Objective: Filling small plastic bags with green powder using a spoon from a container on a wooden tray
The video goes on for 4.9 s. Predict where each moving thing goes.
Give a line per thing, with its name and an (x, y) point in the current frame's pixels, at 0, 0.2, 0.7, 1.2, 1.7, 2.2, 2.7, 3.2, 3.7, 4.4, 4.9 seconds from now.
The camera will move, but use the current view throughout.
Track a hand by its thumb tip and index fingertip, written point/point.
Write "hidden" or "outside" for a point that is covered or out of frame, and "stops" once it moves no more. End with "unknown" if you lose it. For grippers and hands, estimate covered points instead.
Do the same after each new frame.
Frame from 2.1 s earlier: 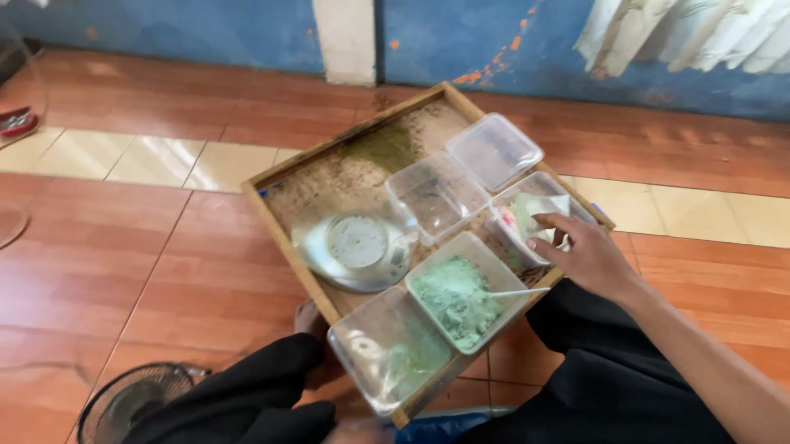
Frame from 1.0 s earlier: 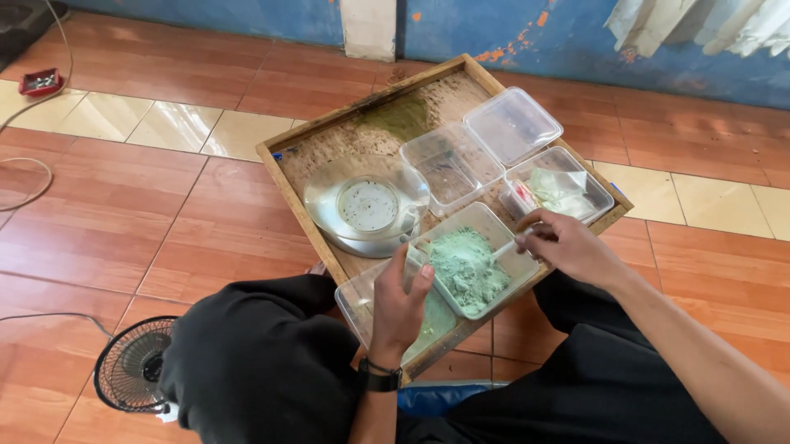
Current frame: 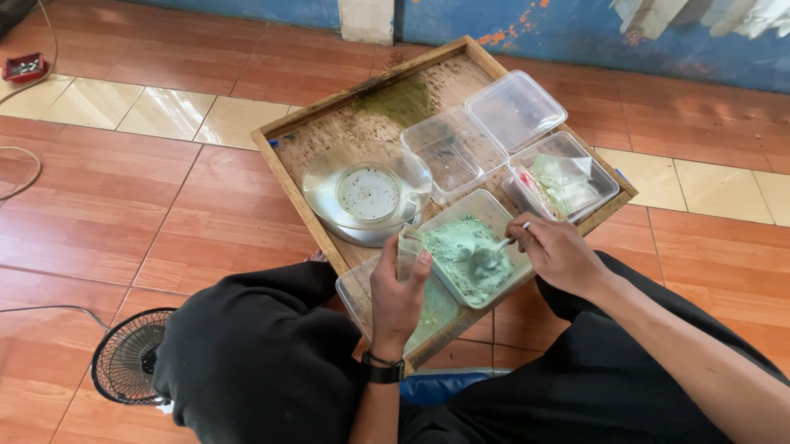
white plastic spoon: (501, 245) (505, 238) (498, 240) (487, 244) (487, 258) (495, 223) (493, 207) (490, 219) (482, 239) (471, 246) (472, 262)
small clear plastic bag: (409, 252) (410, 254) (412, 254) (414, 258) (426, 254) (412, 249) (417, 259) (421, 259) (417, 257) (417, 257) (424, 268)
left hand: (428, 252)/(416, 232) (428, 252)/(416, 232) (428, 251)/(418, 232) (428, 256)/(423, 238) (447, 257)/(430, 240) (421, 254)/(415, 240) (431, 255)/(428, 246) (435, 255)/(431, 247) (431, 247)/(424, 244) (433, 252)/(424, 245) (449, 267)/(422, 245)
right hand: (513, 223)/(511, 238) (522, 217)/(517, 234) (509, 220)/(504, 231) (500, 222)/(497, 234) (495, 235)/(492, 247) (508, 216)/(502, 227) (508, 201)/(506, 207) (501, 211)/(499, 214) (494, 223)/(486, 228) (486, 234)/(472, 234) (487, 245)/(484, 257)

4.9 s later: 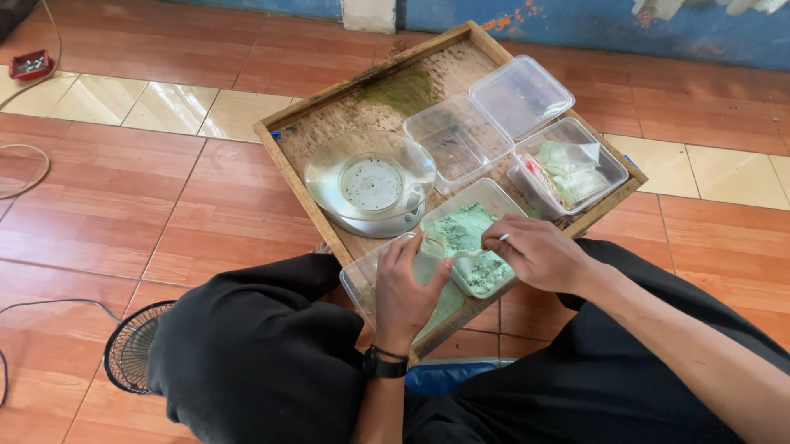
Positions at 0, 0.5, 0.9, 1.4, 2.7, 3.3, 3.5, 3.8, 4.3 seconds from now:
white plastic spoon: (475, 252) (487, 259) (486, 255) (490, 244) stops
small clear plastic bag: (427, 258) (428, 258) (429, 258) (429, 258) (364, 349) (361, 343) (361, 339) (357, 343) (363, 338)
left hand: (451, 257)/(425, 234) (454, 258)/(427, 235) (455, 258)/(425, 237) (452, 258)/(426, 241) (336, 345)/(356, 317) (336, 345)/(352, 316) (335, 343)/(352, 312) (334, 342)/(352, 314) (349, 334)/(357, 308)
right hand: (490, 234)/(488, 246) (492, 246)/(500, 260) (493, 247)/(502, 257) (495, 246)/(497, 254) (526, 285)/(519, 282) (500, 285)/(488, 276) (506, 305)/(494, 294) (517, 301)/(504, 289) (494, 283)/(482, 271)

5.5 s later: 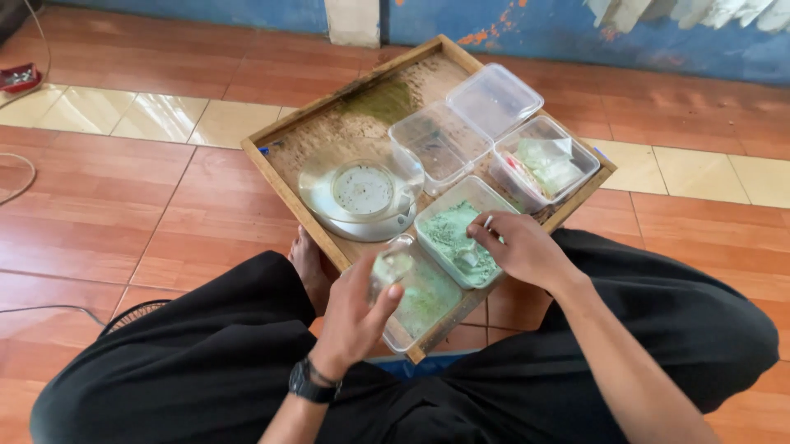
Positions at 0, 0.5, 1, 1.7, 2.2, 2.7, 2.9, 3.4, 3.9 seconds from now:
white plastic spoon: (475, 242) (495, 238) (489, 244) (493, 240) (508, 226) (485, 228) (503, 218) (493, 233) (496, 219)
small clear plastic bag: (391, 271) (396, 258) (401, 259) (354, 248) (428, 264) (425, 261) (419, 256) (422, 266) (427, 267)
left hand: (391, 282)/(388, 255) (407, 264)/(401, 243) (419, 270)/(402, 237) (363, 248)/(346, 229) (452, 272)/(433, 240) (450, 269)/(429, 239) (445, 263)/(423, 237) (446, 273)/(426, 245) (450, 279)/(430, 249)
right hand: (476, 230)/(477, 237) (504, 218)/(501, 235) (499, 222)/(496, 241) (503, 222)/(501, 229) (537, 197)/(524, 210) (514, 202)/(501, 214) (532, 194)/(518, 207) (508, 211)/(504, 225) (534, 192)/(517, 205)

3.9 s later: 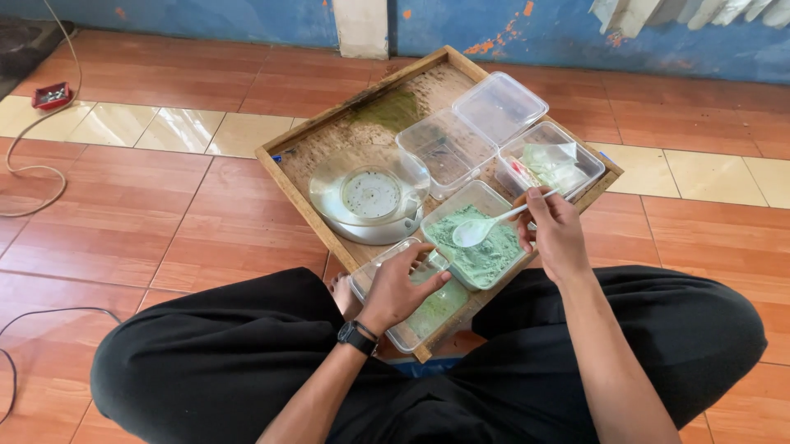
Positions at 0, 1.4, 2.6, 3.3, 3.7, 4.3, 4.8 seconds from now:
white plastic spoon: (497, 220) (487, 231) (490, 229) (491, 240) (498, 229) (491, 224) (489, 241)
right hand: (534, 193)/(518, 206) (520, 202)/(504, 216) (525, 202)/(508, 214) (505, 220)/(500, 232) (530, 201)/(516, 213) (522, 202)/(504, 213) (503, 220)/(499, 234)

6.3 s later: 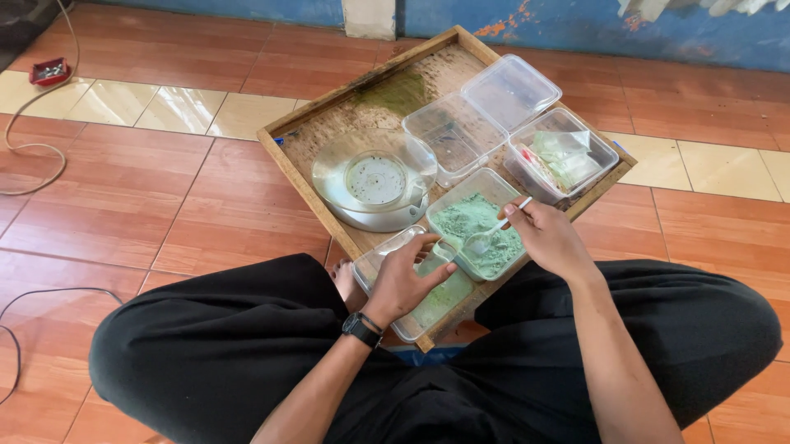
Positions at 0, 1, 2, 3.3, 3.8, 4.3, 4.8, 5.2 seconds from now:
right hand: (511, 208)/(507, 219) (524, 197)/(508, 208) (531, 197)/(522, 212) (521, 207)/(516, 221) (540, 189)/(523, 200) (527, 197)/(516, 206) (528, 199)/(521, 217) (536, 189)/(519, 200)

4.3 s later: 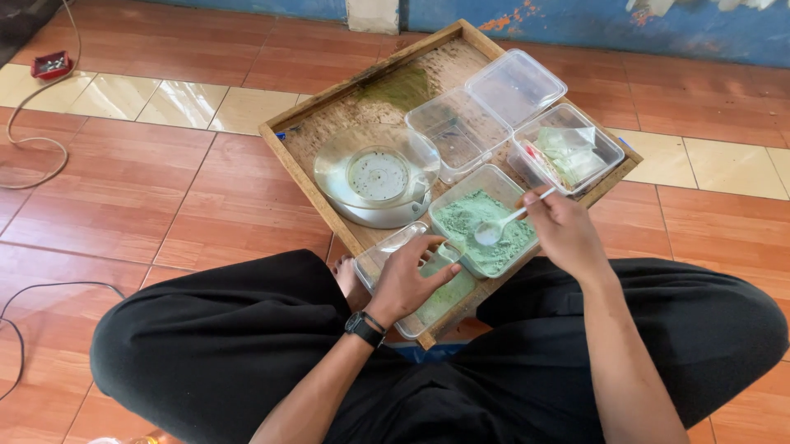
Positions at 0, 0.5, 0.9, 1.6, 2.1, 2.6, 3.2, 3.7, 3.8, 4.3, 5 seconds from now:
right hand: (530, 195)/(519, 204) (531, 197)/(523, 215) (539, 187)/(522, 197) (517, 205)/(510, 225) (544, 188)/(526, 200) (532, 190)/(511, 204) (524, 201)/(513, 221) (547, 186)/(525, 199) (535, 190)/(513, 200) (522, 201)/(513, 215) (547, 186)/(530, 200)

